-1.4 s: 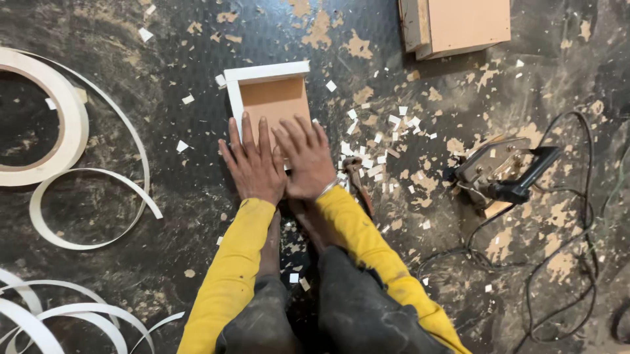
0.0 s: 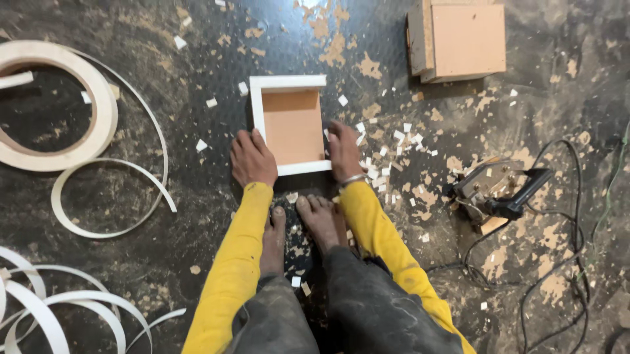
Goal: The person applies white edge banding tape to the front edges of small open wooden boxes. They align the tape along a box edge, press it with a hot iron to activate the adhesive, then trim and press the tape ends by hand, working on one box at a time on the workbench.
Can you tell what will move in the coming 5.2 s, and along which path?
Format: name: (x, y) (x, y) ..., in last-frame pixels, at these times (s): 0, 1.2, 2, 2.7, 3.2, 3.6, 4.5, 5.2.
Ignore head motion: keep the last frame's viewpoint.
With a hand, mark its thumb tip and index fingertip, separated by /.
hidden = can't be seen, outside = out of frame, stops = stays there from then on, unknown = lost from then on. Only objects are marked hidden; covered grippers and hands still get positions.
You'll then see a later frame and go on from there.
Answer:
small open particleboard box: (467, 39) (467, 39) (467, 39) (467, 39) (467, 39) (450, 69) (430, 87) (297, 148)
small open particleboard box: (421, 41) (421, 41) (421, 41) (421, 41) (421, 41) (406, 67) (416, 59) (416, 59)
left hand: (257, 130)/(252, 140) (255, 132)/(249, 143) (246, 129)/(245, 136) (230, 179)/(239, 175) (234, 185)/(239, 182) (239, 183)/(240, 180) (398, 111)/(376, 97) (207, 122)/(216, 105)
right hand: (325, 129)/(326, 113) (359, 165)/(363, 154) (272, 177)/(274, 138) (274, 200)/(271, 183) (373, 72)/(411, 43) (412, 95)/(449, 79) (437, 110)/(455, 110) (355, 143)/(353, 120)

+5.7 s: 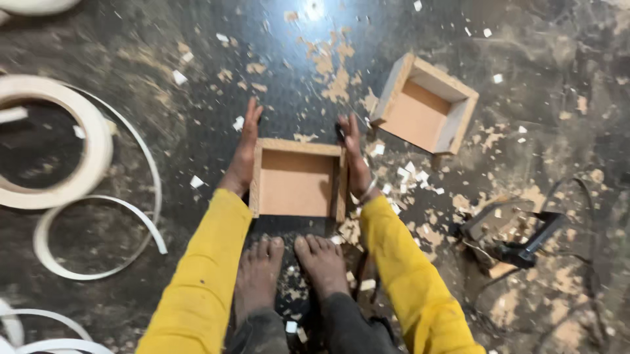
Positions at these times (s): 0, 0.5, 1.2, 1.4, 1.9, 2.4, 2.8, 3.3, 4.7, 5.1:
small open particleboard box: (298, 181) (265, 149) (273, 137) (293, 151) (293, 151) (288, 151) stops
white edge banding strip trailing from a roll: (98, 198) (98, 198) (98, 198) (98, 198) (98, 198) (206, 187) (242, 179) (244, 193) (254, 195) (245, 194)
left hand: (259, 120)/(256, 95) (298, 66)/(283, 20) (205, 175)/(189, 153) (165, 148)/(176, 124) (207, 145)/(199, 120) (205, 191)/(200, 186) (309, 194)/(311, 187) (306, 199)/(305, 189) (317, 203)/(323, 196) (321, 200)/(326, 195)
right hand: (343, 135)/(346, 106) (293, 211)/(306, 183) (302, 180)/(300, 161) (368, 163)/(374, 135) (363, 147)/(366, 122) (335, 183)/(340, 157) (329, 197)/(332, 178) (327, 196)/(327, 184) (493, 213)/(488, 212) (511, 199)/(507, 204)

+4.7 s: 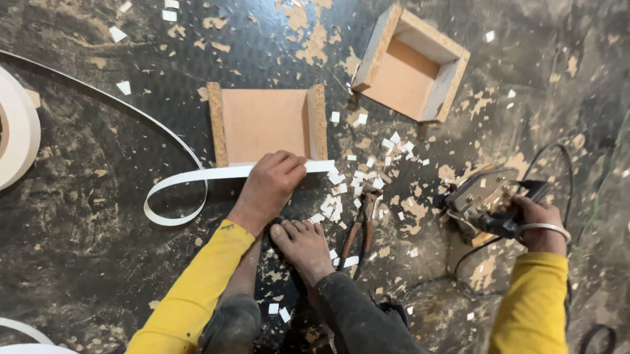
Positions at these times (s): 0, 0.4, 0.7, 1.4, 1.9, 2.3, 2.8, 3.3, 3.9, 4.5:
old electric iron with black handle: (492, 205) (480, 197) (384, 193) (324, 178) (274, 175) (257, 175) (237, 172) (211, 169) stops
white edge banding strip trailing from a roll: (222, 173) (216, 171) (219, 172) (166, 180) (157, 181) (208, 174) (209, 173) (174, 172) (113, 171) (181, 172)
left hand: (296, 178)/(302, 170) (301, 174)/(306, 169) (301, 173)/(304, 170) (243, 179)/(242, 178) (238, 179)/(234, 175) (208, 185)/(208, 176) (204, 183)/(201, 173) (198, 182)/(182, 176) (259, 244)/(259, 230) (196, 174)/(189, 165)
right hand: (477, 181)/(471, 180) (496, 166)/(491, 171) (399, 186)/(401, 173) (335, 176)/(350, 167) (287, 172)/(304, 158) (271, 172)/(291, 155) (241, 176)/(267, 154) (200, 171)/(229, 152) (212, 167)/(240, 150) (211, 163)/(237, 149)

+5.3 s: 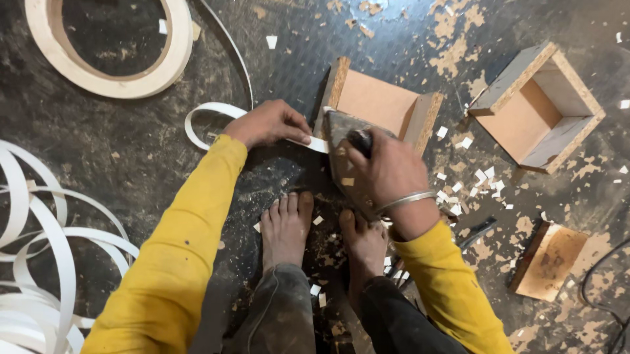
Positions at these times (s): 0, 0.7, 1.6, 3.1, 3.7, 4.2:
white edge banding strip trailing from a roll: (232, 111) (307, 146) (249, 153) (309, 139) (267, 162) (297, 144)
left hand: (307, 143)/(307, 136) (302, 144)/(298, 140) (303, 129)/(303, 130) (302, 138)/(294, 136) (324, 143)/(323, 146) (294, 141)/(292, 139)

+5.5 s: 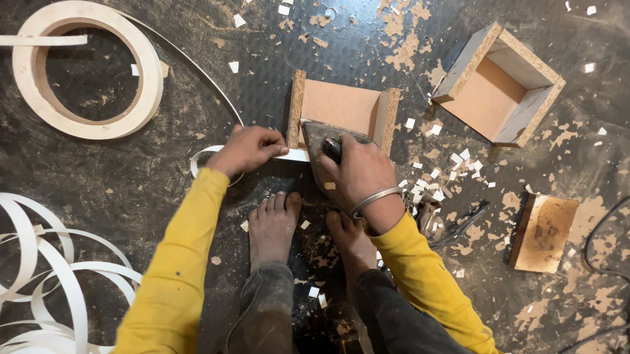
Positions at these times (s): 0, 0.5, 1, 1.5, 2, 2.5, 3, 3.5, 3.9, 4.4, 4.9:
old electric iron with black handle: (337, 157) (340, 157) (323, 148) (356, 156) (532, 228) (556, 249) (565, 247) stops
white edge banding strip trailing from a roll: (287, 154) (224, 143) (266, 144) (269, 145) (220, 140) (226, 143) (223, 147) (228, 145) (251, 146) (254, 166) (251, 160)
left hand: (288, 150)/(279, 151) (289, 148)/(284, 148) (264, 152)/(258, 141) (266, 149)/(262, 132) (295, 163)/(298, 145) (294, 163)/(296, 154) (291, 160)/(293, 154) (302, 152)/(301, 143) (327, 106)/(310, 81) (325, 127)/(308, 100) (309, 115)/(293, 90)
right hand: (323, 157)/(345, 148) (325, 156)/(345, 147) (298, 146)/(319, 139) (348, 163)/(359, 151) (332, 244)/(324, 231) (327, 246)/(318, 236) (326, 245)/(317, 231) (321, 168)/(323, 155) (330, 161)/(331, 152) (320, 185)/(333, 160) (340, 168)/(353, 139)

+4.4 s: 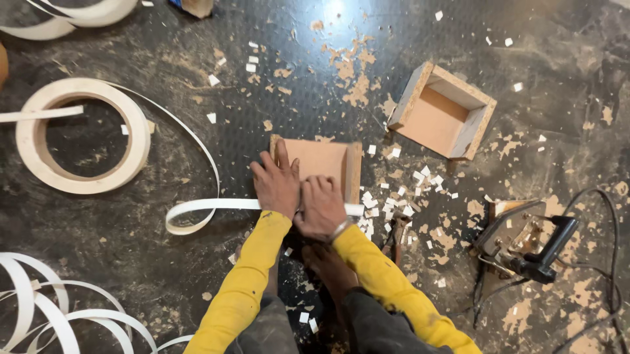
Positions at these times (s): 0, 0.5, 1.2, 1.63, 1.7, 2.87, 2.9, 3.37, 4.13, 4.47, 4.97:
white edge banding strip trailing from a roll: (234, 204) (231, 199) (228, 191) (229, 194) (230, 194) (227, 196) (227, 196) (230, 196) (220, 192) (220, 192) (243, 204)
left hand: (297, 161)/(277, 139) (279, 152)/(262, 133) (247, 149)/(262, 146) (260, 153)/(265, 154) (262, 154)/(265, 155) (261, 152)/(262, 155) (261, 152)/(262, 155) (263, 152)/(262, 154) (244, 153)/(252, 151) (236, 153)/(247, 150) (257, 204)/(254, 201)
right hand: (298, 215)/(307, 190) (313, 197)/(322, 169) (363, 182)/(376, 156) (359, 213)/(355, 208) (360, 215)/(355, 212) (353, 217)/(355, 212) (352, 216)/(355, 213) (344, 216)/(354, 220) (313, 258)/(306, 244) (280, 219)/(276, 198) (285, 223)/(267, 203)

